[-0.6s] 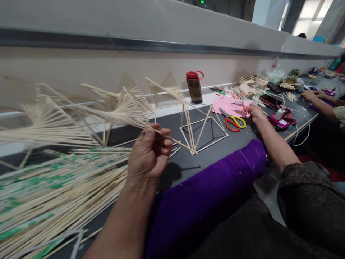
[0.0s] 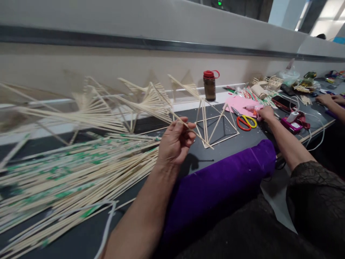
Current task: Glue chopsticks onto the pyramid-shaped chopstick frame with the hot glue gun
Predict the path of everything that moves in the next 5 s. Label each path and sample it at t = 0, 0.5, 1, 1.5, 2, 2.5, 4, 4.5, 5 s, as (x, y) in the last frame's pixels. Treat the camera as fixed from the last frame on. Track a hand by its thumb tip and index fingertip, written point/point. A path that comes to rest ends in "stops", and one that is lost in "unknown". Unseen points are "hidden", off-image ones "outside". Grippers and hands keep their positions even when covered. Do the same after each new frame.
pink hot glue gun: (256, 111) (248, 103) stops
wooden chopstick: (191, 130) (198, 125) (206, 107) (206, 101) (212, 110) (211, 121) (211, 122) (209, 123) (208, 123)
left hand: (185, 116)/(185, 121) (196, 112)/(198, 117) (206, 92)/(207, 99) (203, 92)/(203, 101) (200, 103)/(195, 97) (201, 105)/(197, 97) (202, 104)/(198, 100) stops
right hand: (257, 113)/(258, 112) (220, 116)/(220, 121) (213, 88)/(214, 88) (202, 82)/(206, 85) (207, 97)/(210, 96) (204, 107)/(207, 107) (203, 109)/(207, 109) stops

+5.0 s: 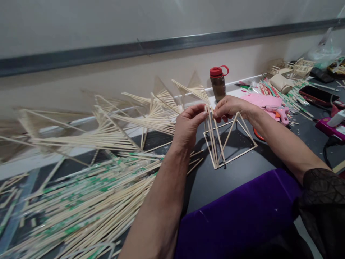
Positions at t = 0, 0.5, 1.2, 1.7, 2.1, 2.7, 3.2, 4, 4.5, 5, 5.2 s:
left hand: (210, 113)/(206, 108) (210, 113)/(206, 107) (210, 113)/(209, 106) (211, 113)/(211, 107) (212, 112)/(212, 108) (214, 111)/(212, 105) (213, 112)/(210, 103) (208, 127)/(204, 128) (226, 158)/(223, 158) stops

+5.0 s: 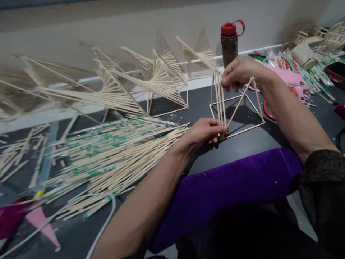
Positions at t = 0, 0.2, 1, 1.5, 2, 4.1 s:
right hand: (219, 86)/(224, 86) (218, 86)/(224, 86) (217, 87)/(224, 87) (220, 67)/(220, 71) (215, 69)/(217, 76) unknown

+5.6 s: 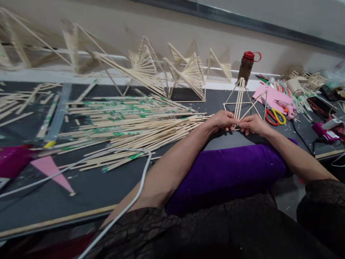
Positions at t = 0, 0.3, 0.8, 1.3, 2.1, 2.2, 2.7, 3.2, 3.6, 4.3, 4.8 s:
right hand: (238, 125)/(238, 128) (238, 125)/(238, 128) (237, 126)/(238, 129) (236, 126)/(238, 129) (237, 127)/(237, 129) (236, 126)/(237, 130) (236, 126)/(237, 130) (236, 127)/(237, 130) (236, 126)/(236, 130) (244, 75)/(244, 77) (245, 82)/(241, 84)

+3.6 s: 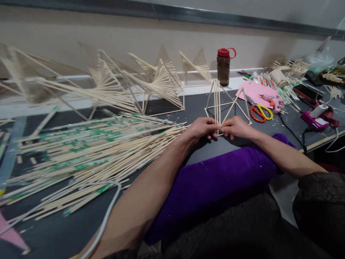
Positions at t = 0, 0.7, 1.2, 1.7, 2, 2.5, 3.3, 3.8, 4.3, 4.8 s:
right hand: (221, 130)/(221, 135) (218, 74)/(219, 76) (221, 82)/(218, 85) (226, 65)/(224, 73) (226, 131)/(226, 134) (221, 131)/(222, 133) (221, 131)/(223, 135) (221, 130)/(223, 134) (221, 131)/(223, 135) (224, 131)/(222, 134)

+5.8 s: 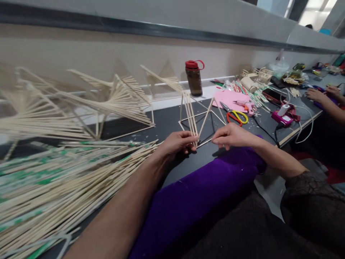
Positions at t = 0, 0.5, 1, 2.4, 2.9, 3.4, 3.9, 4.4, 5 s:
pink hot glue gun: (246, 105) (249, 106) hidden (223, 131) stops
right hand: (214, 142)/(213, 146) (251, 111)/(253, 113) unknown

